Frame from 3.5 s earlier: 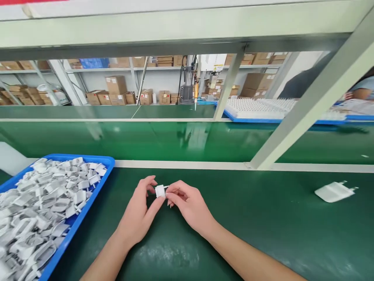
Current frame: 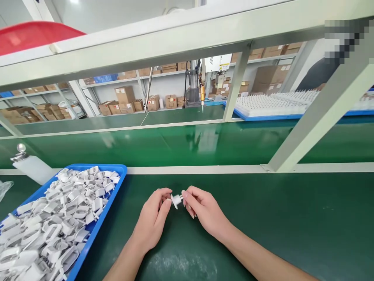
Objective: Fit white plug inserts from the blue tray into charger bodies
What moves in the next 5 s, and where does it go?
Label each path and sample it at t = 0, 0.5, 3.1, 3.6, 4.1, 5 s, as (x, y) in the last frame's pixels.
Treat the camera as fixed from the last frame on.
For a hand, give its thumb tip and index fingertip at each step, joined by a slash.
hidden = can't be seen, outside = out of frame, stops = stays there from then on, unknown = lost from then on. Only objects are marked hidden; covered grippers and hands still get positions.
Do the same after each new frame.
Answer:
white two-pin plug insert: (176, 200) (180, 199) (171, 191) (174, 192) (172, 191) (173, 197)
left hand: (169, 198)/(173, 195) (178, 207)/(174, 193) (177, 199)/(170, 177) (179, 198)/(174, 188) (176, 200)/(172, 188) (172, 195)/(172, 189)
right hand: (182, 190)/(187, 205) (183, 189)/(185, 198) unknown

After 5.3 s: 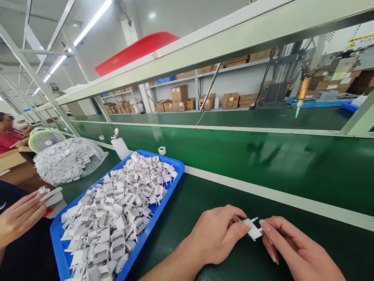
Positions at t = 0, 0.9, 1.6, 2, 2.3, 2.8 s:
white two-pin plug insert: (252, 229) (271, 235) (302, 231) (286, 247) (275, 245) (275, 248)
white charger body: (162, 151) hidden (289, 258) (277, 263) (270, 255) (266, 251)
left hand: (246, 223)/(247, 217) (185, 157)/(181, 151) outside/(270, 245) (277, 265)/(264, 249) (289, 277)/(262, 253) (286, 274)/(257, 251)
right hand: (261, 220)/(266, 245) (277, 218)/(270, 230) (311, 212)/(295, 220) (281, 242)/(278, 234) (273, 243)/(274, 246) (278, 247)/(273, 248)

